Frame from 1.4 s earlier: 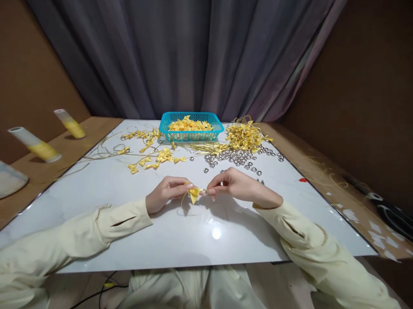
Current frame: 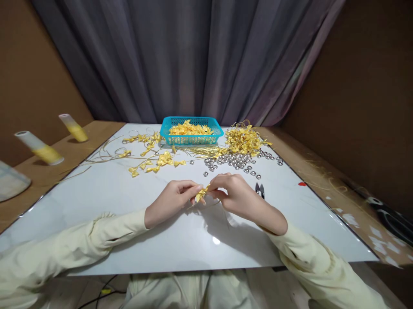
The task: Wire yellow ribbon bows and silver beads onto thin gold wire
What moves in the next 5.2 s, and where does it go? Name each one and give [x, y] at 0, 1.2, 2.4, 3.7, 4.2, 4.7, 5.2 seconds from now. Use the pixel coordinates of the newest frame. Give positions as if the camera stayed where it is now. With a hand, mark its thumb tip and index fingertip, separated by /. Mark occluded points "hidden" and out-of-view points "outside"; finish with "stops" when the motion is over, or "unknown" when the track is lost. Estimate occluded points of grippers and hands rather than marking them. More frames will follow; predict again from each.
left hand: [204, 186]/[201, 202] [203, 208]/[199, 210] [201, 204]/[201, 215] [202, 198]/[196, 208] [200, 196]/[196, 205] [200, 200]/[198, 207] [203, 200]/[201, 209]
right hand: [218, 194]/[206, 200] [208, 204]/[203, 210] [209, 203]/[202, 208] [213, 198]/[204, 203] [211, 194]/[209, 193] [206, 199]/[206, 198] [206, 196]/[206, 199]

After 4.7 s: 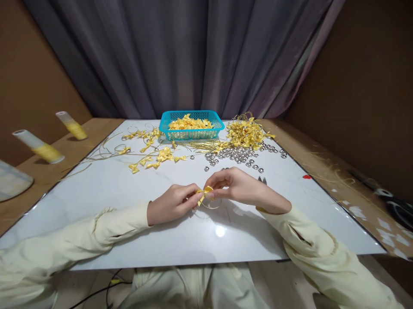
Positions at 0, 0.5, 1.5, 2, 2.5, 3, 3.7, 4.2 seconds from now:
yellow ribbon bow: [205, 192] [204, 194] [197, 183] [195, 181] [196, 182] [201, 193] [203, 195] [205, 196]
thin gold wire: [212, 207] hidden hidden [201, 187] [199, 189] hidden hidden hidden
left hand: [201, 196]/[199, 203] [203, 196]/[202, 204] [197, 187]/[193, 197] [196, 184]/[191, 195] [196, 186]/[191, 195] [198, 199]/[194, 206] [199, 202]/[196, 209] [197, 204]/[195, 210]
right hand: [207, 195]/[207, 194] [206, 192]/[206, 194] [200, 190]/[199, 188] [215, 205]/[225, 208] [274, 210]/[270, 198] [284, 200]/[286, 173] [219, 187]/[216, 197] [211, 185]/[213, 195]

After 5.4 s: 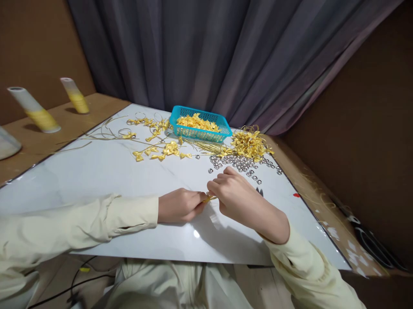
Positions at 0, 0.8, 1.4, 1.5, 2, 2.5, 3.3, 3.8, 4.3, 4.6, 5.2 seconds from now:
yellow ribbon bow: [209, 197] [210, 191] [209, 191] [209, 191] [209, 192] [209, 192] [209, 192] [209, 193] [210, 193] [210, 191] [209, 189]
thin gold wire: hidden hidden [217, 203] [218, 204] [215, 203] [214, 201] [214, 205] [213, 206] [213, 206] [212, 207] [206, 201]
right hand: [226, 194]/[219, 200] [225, 182]/[227, 181] [212, 194]/[204, 197] [212, 194]/[204, 198] [211, 195]/[207, 204] [214, 197]/[207, 200] [210, 199]/[210, 209] [220, 201]/[216, 211] [221, 205]/[214, 208] [219, 207]/[219, 216] [231, 218]/[228, 226]

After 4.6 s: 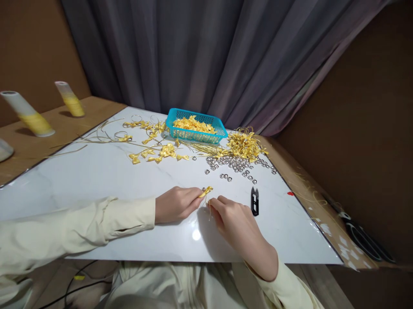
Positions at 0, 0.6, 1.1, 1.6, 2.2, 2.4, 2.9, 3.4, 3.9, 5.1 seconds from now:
yellow ribbon bow: [206, 191] [205, 190] [202, 182] [202, 180] [201, 179] [200, 179] [201, 178] [203, 179] [205, 187] [201, 181]
thin gold wire: [208, 207] [202, 202] [205, 186] [205, 184] [204, 184] [204, 184] [205, 183] [209, 185] [211, 193] hidden
black thread snips: [255, 202] [255, 202] [255, 202] [255, 202] [255, 202] [255, 202] [255, 202] [255, 202] [255, 202] [262, 198]
left hand: [202, 199]/[201, 202] [201, 197]/[198, 202] [199, 188]/[196, 195] [198, 187]/[196, 193] [198, 185]/[194, 193] [197, 185]/[194, 192] [197, 185]/[195, 191] [197, 186]/[197, 192] [200, 192]/[197, 200] [196, 182]/[192, 184]
right hand: [215, 207]/[215, 216] [227, 218]/[224, 225] [246, 234]/[241, 244] [253, 238]/[246, 249] [263, 235]/[259, 248] [265, 237]/[262, 250] unknown

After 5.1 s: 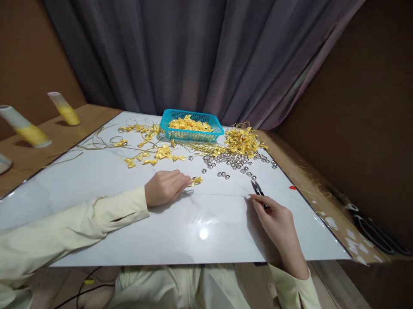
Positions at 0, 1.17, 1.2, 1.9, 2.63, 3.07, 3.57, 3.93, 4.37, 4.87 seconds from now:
yellow ribbon bow: [196, 181] [196, 176] [196, 175] [201, 189] [192, 178] [188, 177] [186, 177] [186, 175] [204, 213] [190, 196]
thin gold wire: hidden [202, 192] [203, 188] [206, 188] [209, 188] [228, 192] [256, 190] [267, 190] [282, 189] [269, 191]
left hand: [190, 183]/[187, 184] [191, 170]/[188, 185] [190, 169]/[187, 184] [193, 186]/[190, 195] [189, 170]/[178, 187] [187, 169]/[178, 184] [186, 171]/[175, 181] [186, 168]/[177, 181] [192, 211]/[199, 214] [187, 192]/[194, 185]
right hand: [255, 200]/[249, 198] [214, 193]/[208, 191] [215, 193]/[209, 190] [204, 196]/[202, 200] [204, 199]/[202, 199] [240, 193]/[235, 185] [267, 190]/[263, 188] unknown

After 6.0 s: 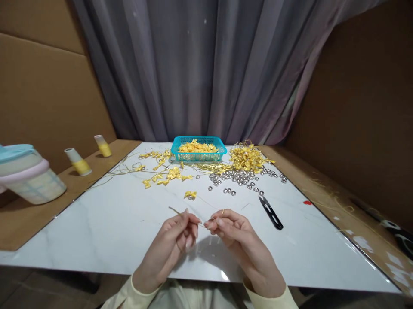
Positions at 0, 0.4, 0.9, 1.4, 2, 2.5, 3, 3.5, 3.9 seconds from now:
thin gold wire: [194, 221] [190, 165] [201, 197] [202, 199] [202, 207] [203, 207] [202, 210] hidden hidden
left hand: [189, 210]/[197, 222] [184, 160]/[188, 165] [199, 186]/[196, 194] [199, 197]/[198, 204] [200, 208]/[200, 214] [201, 208]/[200, 215] [201, 208]/[202, 215] [203, 210]/[201, 217] [205, 209]/[201, 216]
right hand: [217, 220]/[213, 218] [199, 169]/[199, 167] [207, 193]/[206, 194] [210, 200]/[207, 201] [208, 209]/[202, 212] [208, 211]/[203, 212] [206, 212]/[203, 214] [206, 213]/[203, 215] [205, 212]/[205, 211]

